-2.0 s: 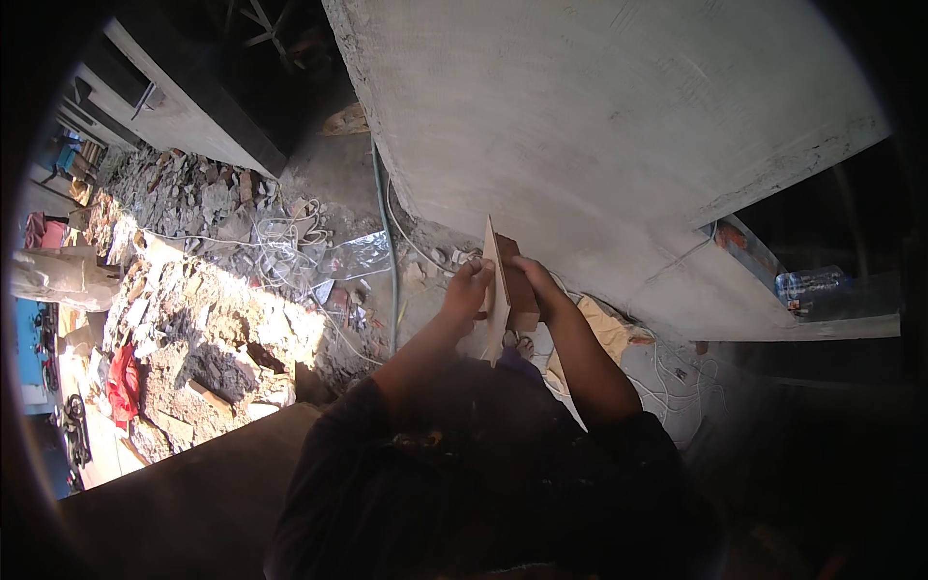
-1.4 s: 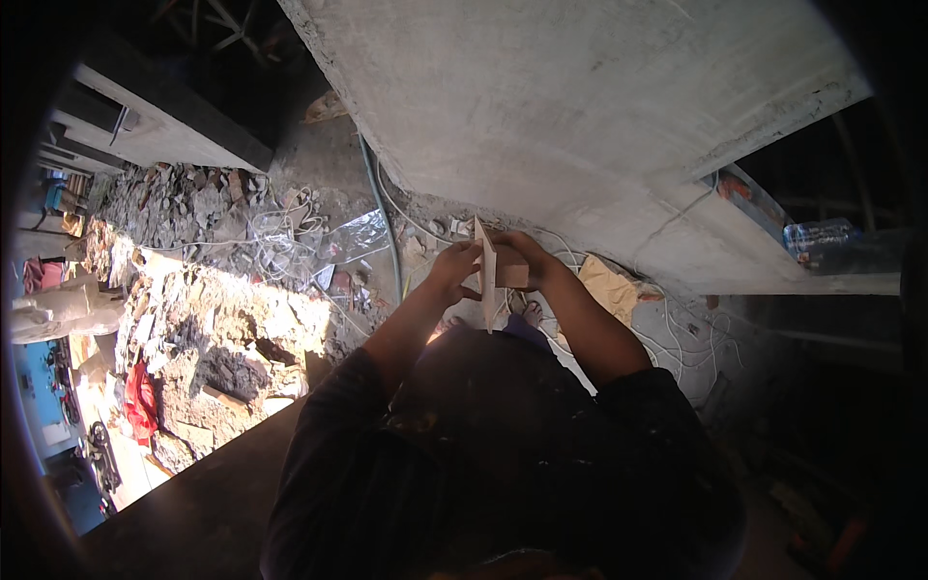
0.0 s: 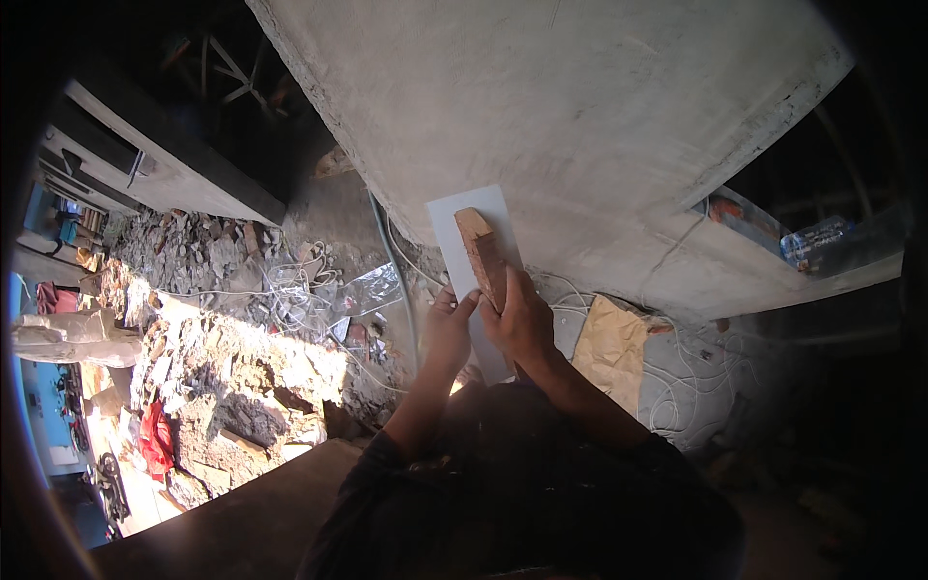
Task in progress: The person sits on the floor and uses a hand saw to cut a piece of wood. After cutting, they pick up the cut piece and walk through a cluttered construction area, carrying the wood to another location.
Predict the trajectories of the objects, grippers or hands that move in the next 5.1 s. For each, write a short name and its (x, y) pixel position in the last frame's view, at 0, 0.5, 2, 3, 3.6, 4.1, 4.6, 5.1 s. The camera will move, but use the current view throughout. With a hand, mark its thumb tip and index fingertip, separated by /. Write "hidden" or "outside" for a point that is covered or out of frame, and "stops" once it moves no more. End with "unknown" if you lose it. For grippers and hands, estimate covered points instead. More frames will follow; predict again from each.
flat rectangular board with wooden handle block: (481, 275) (481, 298) (470, 297) (472, 299) (569, 272) (673, 302) (682, 352) (671, 368)
left hand: (472, 292)/(473, 282) (474, 298)/(474, 285) (454, 297)/(456, 289) (468, 316)/(470, 303) (570, 288)/(554, 270) (668, 316)/(652, 294) (672, 347)/(675, 339) (655, 365)/(657, 362)
right hand: (484, 302)/(509, 262) (477, 302)/(505, 263) (528, 314)/(544, 296) (495, 379)/(523, 314) (569, 332)/(590, 306) (660, 347)/(669, 332) (673, 382)/(682, 379) (668, 376)/(688, 383)

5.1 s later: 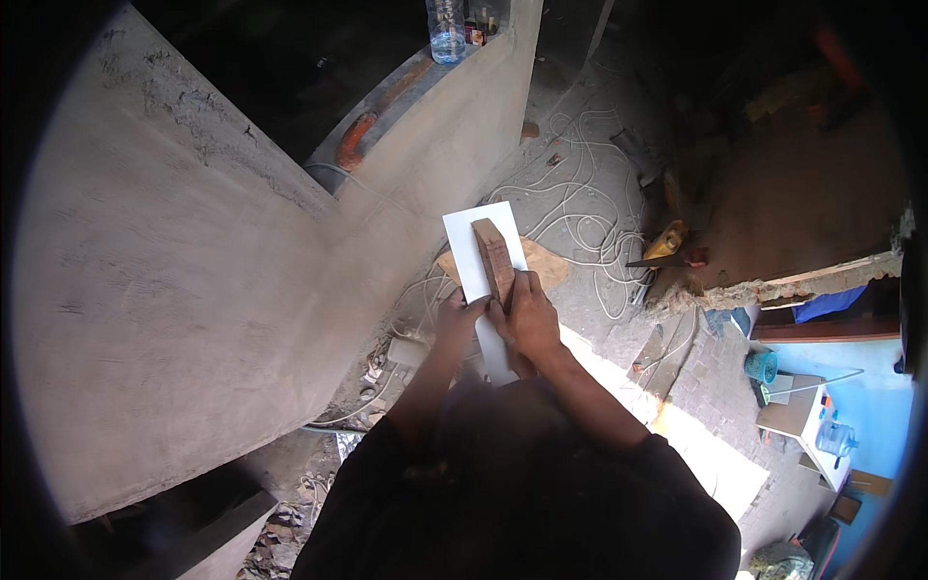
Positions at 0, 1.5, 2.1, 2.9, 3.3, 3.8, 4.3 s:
flat rectangular board with wooden handle block: (493, 287) (641, 258) (655, 234) (669, 197) (714, 204) (695, 199) (692, 181)
cigarette: hidden hidden (608, 228) (650, 174) (669, 148) (731, 71) (697, 30)
left hand: (485, 300)/(485, 291) (634, 261)/(631, 257) (658, 230)/(636, 233) (668, 201)/(651, 196) (702, 170)/(690, 165) (748, 54)/(757, 106) (707, 12)/(729, 48)
right hand: (492, 306)/(517, 278) (652, 254)/(658, 246) (660, 236)/(670, 225) (668, 201)/(679, 203) (704, 214)/(725, 217) (687, 206)/(711, 203) (681, 180)/(701, 189)

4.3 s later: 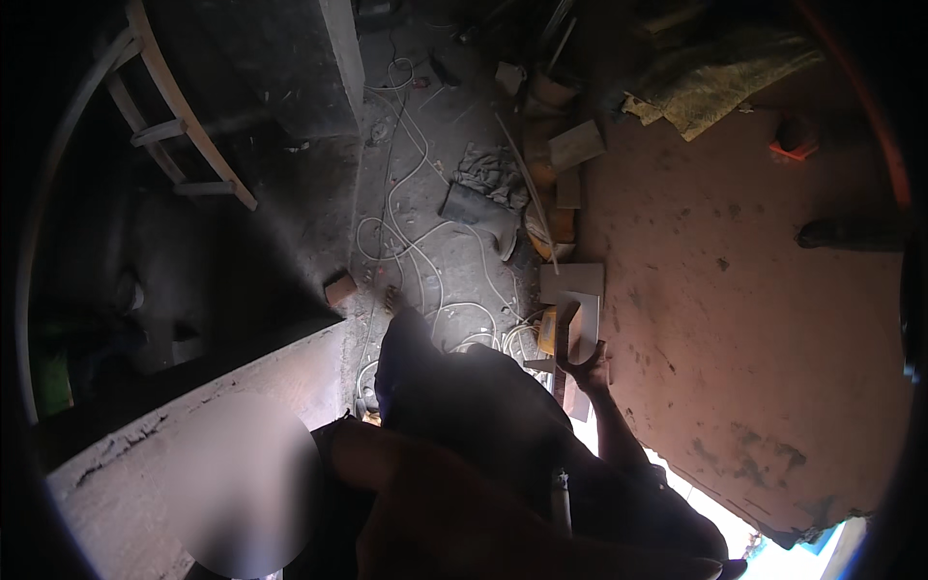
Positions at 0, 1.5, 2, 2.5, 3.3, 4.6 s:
flat rectangular board with wooden handle block: (574, 342) (537, 96) (494, 24) outside outside outside
cigarette: (561, 502) hidden (438, 24) outside hidden hidden
left hand: (601, 561)/(645, 515) (403, 134)/(395, 147) (463, 31)/(462, 25) outside outside outside
right hand: (559, 362)/(589, 343) (530, 107)/(555, 93) (478, 35)/(510, 25) outside outside outside

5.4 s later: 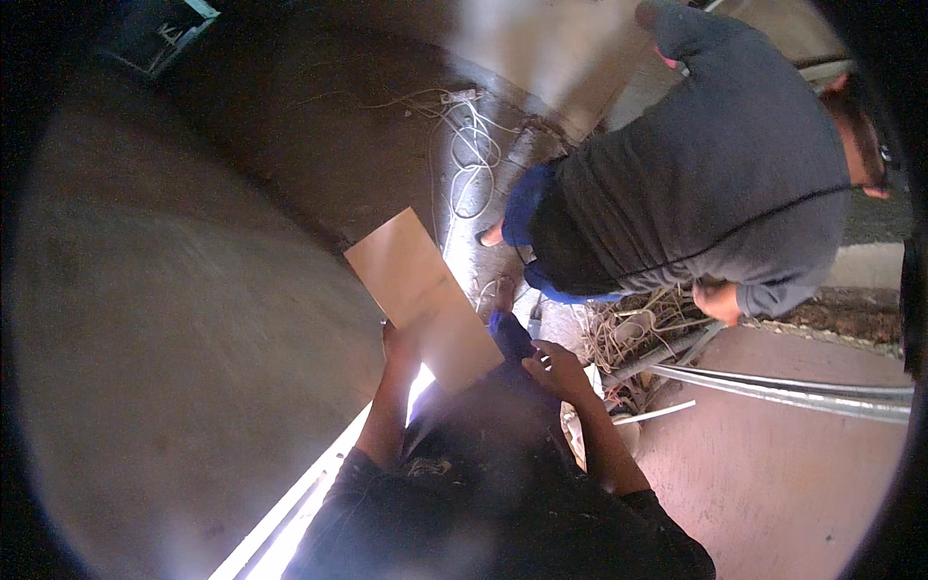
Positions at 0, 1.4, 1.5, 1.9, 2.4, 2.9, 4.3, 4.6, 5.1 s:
flat rectangular board with wooden handle block: (423, 300) (352, 120) (348, 119) (346, 77) (309, 53) (319, 48) (307, 55) (312, 44) (312, 46)
left hand: (425, 318)/(416, 304) (339, 121)/(349, 126) (333, 119)/(342, 125) (333, 70)/(344, 82) (302, 44)/(306, 61) (310, 40)/(315, 52) (301, 49)/(311, 55) (303, 40)/(315, 45) (307, 39)/(316, 46)
right hand: (523, 361)/(532, 340) (484, 134)/(495, 132) (474, 123)/(486, 121) (473, 11)/(483, 7) outside outside outside outside outside

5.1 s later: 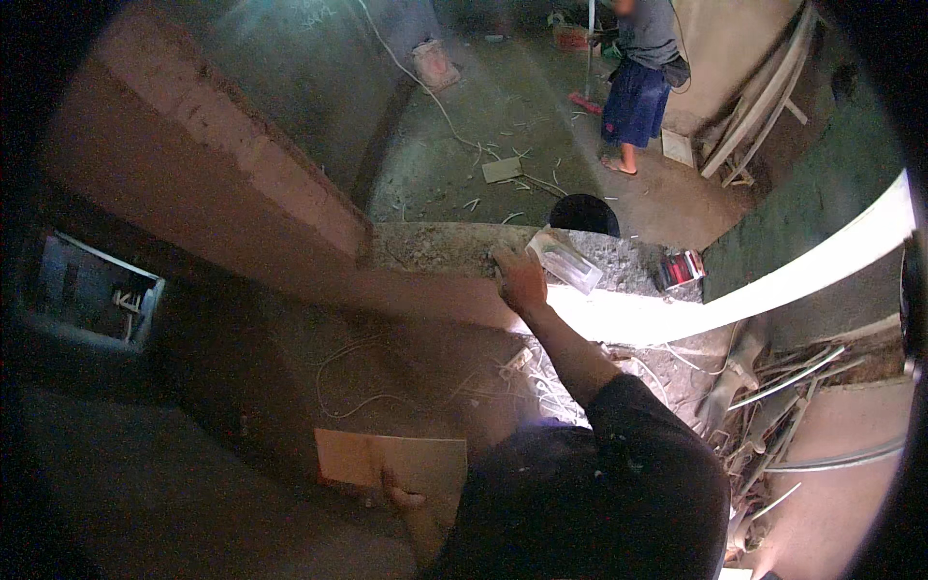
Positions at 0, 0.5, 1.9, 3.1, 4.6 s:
flat rectangular board with wooden handle block: (392, 467) (394, 420) (328, 477) (647, 505) (759, 531)
left hand: (383, 468)/(390, 455) (396, 431)/(394, 423) (353, 494)/(347, 493) (653, 499)/(649, 501) (761, 534)/(762, 523)
right hand: (500, 267)/(495, 246) (449, 425)/(448, 401) (360, 480)/(358, 472) (455, 511)/(450, 507) outside

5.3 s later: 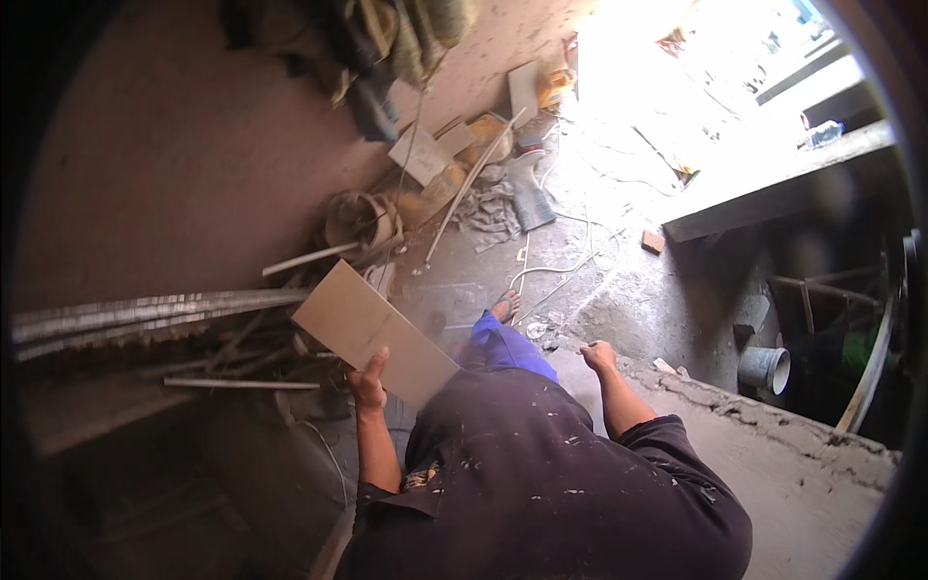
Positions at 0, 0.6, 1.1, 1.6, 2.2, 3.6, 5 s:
flat rectangular board with wooden handle block: (376, 335) (557, 189) (640, 125) (691, 82) (700, 56) (731, 24) (779, 57)
left hand: (384, 348)/(374, 329) (541, 211)/(555, 198) (640, 128)/(635, 124) (692, 85)/(687, 84) (705, 58)/(694, 54) (734, 23)/(728, 24) (780, 55)/(778, 57)
right hand: (581, 349)/(587, 351) (614, 353)/(616, 356) (602, 336)/(602, 349) (616, 266)/(610, 277) (726, 187)/(722, 193) (745, 117)/(742, 119) (762, 106)/(760, 110)

